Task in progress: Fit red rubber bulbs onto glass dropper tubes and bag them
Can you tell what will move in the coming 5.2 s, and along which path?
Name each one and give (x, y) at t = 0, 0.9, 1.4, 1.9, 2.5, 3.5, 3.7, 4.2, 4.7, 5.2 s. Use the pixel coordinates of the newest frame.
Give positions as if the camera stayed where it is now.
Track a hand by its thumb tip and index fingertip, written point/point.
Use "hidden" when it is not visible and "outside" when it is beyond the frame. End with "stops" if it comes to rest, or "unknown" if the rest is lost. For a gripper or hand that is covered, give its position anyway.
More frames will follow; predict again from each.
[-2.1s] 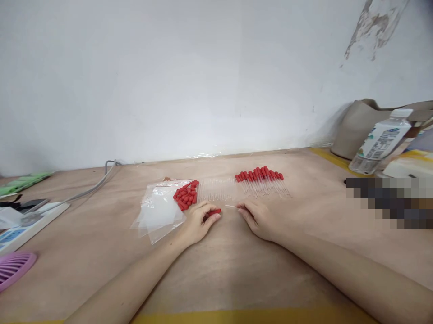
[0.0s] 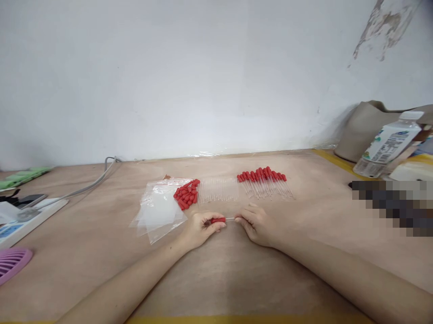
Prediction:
red rubber bulb: (219, 221) (235, 192) (263, 178) hidden hidden hidden hidden hidden hidden hidden
glass dropper tube: (231, 219) (249, 197) hidden hidden hidden hidden hidden hidden hidden hidden
red rubber bulb: hidden hidden hidden hidden hidden (193, 180) (195, 177) (208, 187) (217, 211) (220, 210)
glass dropper tube: hidden hidden hidden hidden (244, 197) (245, 203) (245, 203) (245, 206) (238, 205) (234, 210)
left hand: (225, 224)/(226, 222) (220, 220)/(222, 206) (220, 220)/(224, 216) (220, 219)/(224, 216) (221, 220)/(225, 216) (199, 181)/(196, 180) (202, 182)/(197, 180) (211, 187)/(209, 187) (223, 213)/(220, 212) (225, 213)/(225, 212)
right hand: (239, 218)/(237, 223) (251, 197)/(251, 204) (258, 178)/(261, 185) (252, 179)/(256, 183) (246, 201)/(251, 202) (252, 209)/(256, 207) (254, 208)/(256, 209) (255, 206)/(257, 209) (250, 208)/(244, 207) (245, 213)/(240, 213)

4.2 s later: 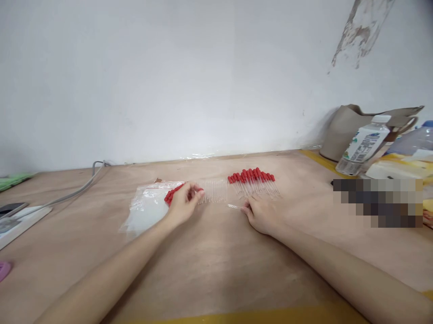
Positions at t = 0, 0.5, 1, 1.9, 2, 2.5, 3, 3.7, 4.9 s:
red rubber bulb: (198, 190) (207, 214) (211, 212) (212, 221) (213, 223) (211, 222) (211, 221) (252, 181) hidden
glass dropper tube: (235, 207) (227, 207) (223, 212) (225, 220) (225, 221) (224, 220) (224, 220) hidden hidden
left hand: (201, 190)/(200, 190) (214, 215)/(211, 214) (215, 215)/(215, 214) (219, 224)/(219, 224) (219, 224)/(219, 224) (218, 224)/(218, 224) (218, 224)/(219, 222) (216, 222)/(217, 221) (209, 211)/(209, 213)
right hand: (245, 207)/(247, 210) (239, 209)/(234, 209) (235, 214)/(230, 215) (234, 218)/(233, 223) (234, 219)/(232, 224) (233, 219)/(231, 224) (228, 220)/(230, 227) (245, 181)/(251, 188) (239, 208)/(243, 209)

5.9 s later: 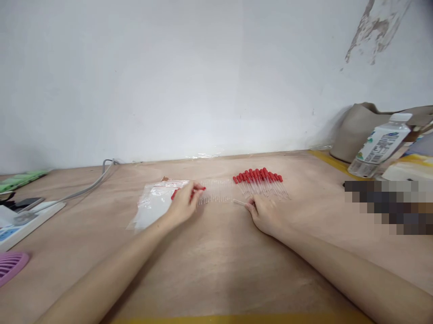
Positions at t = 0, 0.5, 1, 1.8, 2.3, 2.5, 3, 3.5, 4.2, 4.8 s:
red rubber bulb: (200, 189) (213, 210) (215, 213) (216, 216) (216, 219) (216, 219) (219, 217) (220, 219) (221, 218) (218, 223)
glass dropper tube: (241, 202) (229, 207) (227, 213) (230, 214) (229, 217) (229, 218) (231, 216) (233, 218) (231, 216) (228, 221)
left hand: (200, 189)/(201, 188) (216, 212)/(218, 211) (220, 216)/(220, 217) (219, 219)/(222, 213) (220, 221)/(223, 218) (220, 223)/(223, 219) (222, 221)/(225, 217) (222, 223)/(224, 219) (227, 223)/(230, 217) (225, 222)/(226, 228)
right hand: (249, 204)/(250, 208) (238, 208)/(232, 210) (235, 215)/(232, 219) (240, 213)/(237, 216) (238, 215)/(236, 219) (237, 216)/(235, 221) (232, 217)/(230, 221) (235, 219)/(236, 222) (232, 217)/(231, 223) (232, 222)/(229, 228)

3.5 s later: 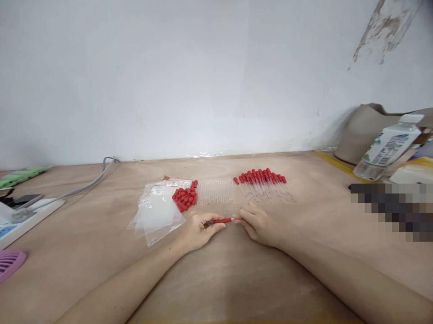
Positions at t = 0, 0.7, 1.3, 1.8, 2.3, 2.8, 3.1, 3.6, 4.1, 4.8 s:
red rubber bulb: (223, 221) (224, 220) (220, 224) (218, 224) (220, 220) (220, 218) (243, 182) (242, 179) hidden hidden
glass dropper tube: (235, 220) (234, 218) (231, 223) (232, 224) (234, 219) (233, 219) (249, 193) hidden hidden hidden
left hand: (224, 225)/(226, 221) (229, 224)/(233, 218) (228, 224)/(228, 230) (227, 223)/(227, 233) (223, 226)/(224, 217) (222, 222)/(223, 211) (220, 221)/(223, 210) (220, 222)/(223, 218) (220, 222)/(223, 219) (206, 198)/(204, 200)
right hand: (238, 220)/(238, 224) (235, 218)/(234, 225) (235, 224)/(232, 229) (240, 226)/(232, 227) (243, 221)/(235, 221) (241, 221)/(235, 220) (252, 194)/(249, 197) (241, 185)/(246, 189) (235, 187)/(238, 191) (251, 210)/(254, 213)

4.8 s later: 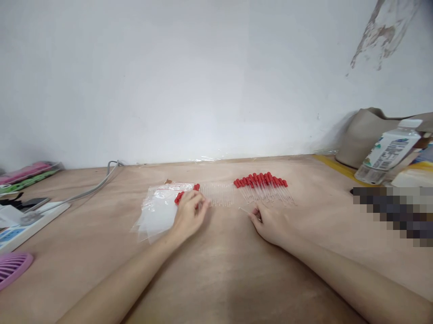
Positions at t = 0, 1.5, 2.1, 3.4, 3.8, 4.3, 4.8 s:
red rubber bulb: hidden (217, 216) (217, 218) (218, 227) (219, 227) (232, 203) (247, 182)
glass dropper tube: (246, 211) (232, 215) (230, 220) (231, 226) (231, 226) (243, 210) hidden
left hand: (208, 202)/(207, 204) (221, 220)/(214, 220) (224, 222)/(223, 221) (225, 231)/(226, 228) (226, 231)/(226, 228) (220, 226)/(224, 216) (221, 226)/(227, 221)
right hand: (253, 214)/(256, 217) (241, 217)/(235, 218) (238, 224)/(232, 224) (240, 227)/(236, 230) (237, 227)/(234, 231) (246, 212)/(246, 216) (244, 187)/(247, 193)

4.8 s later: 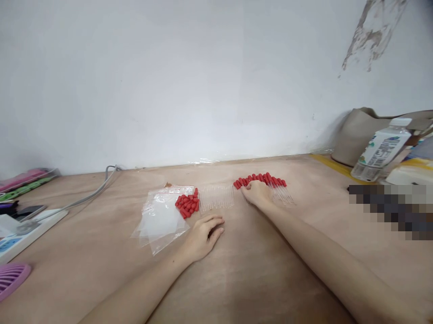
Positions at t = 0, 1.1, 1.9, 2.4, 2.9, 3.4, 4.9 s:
red rubber bulb: hidden hidden (196, 191) (215, 215) (218, 223) (221, 226) (221, 230)
glass dropper tube: hidden hidden (245, 202) (240, 207) (233, 219) (233, 225) (233, 228)
left hand: (222, 228)/(228, 223) (219, 224)/(220, 226) (206, 186)/(200, 190) (218, 217)/(217, 216) (223, 225)/(224, 225) (225, 227)/(227, 228) (227, 232)/(230, 231)
right hand: (244, 188)/(247, 194) (237, 196)/(240, 199) (256, 209)/(250, 210) (251, 211)/(243, 209) (243, 222)/(238, 222) (241, 225)/(234, 225) (239, 228)/(239, 234)

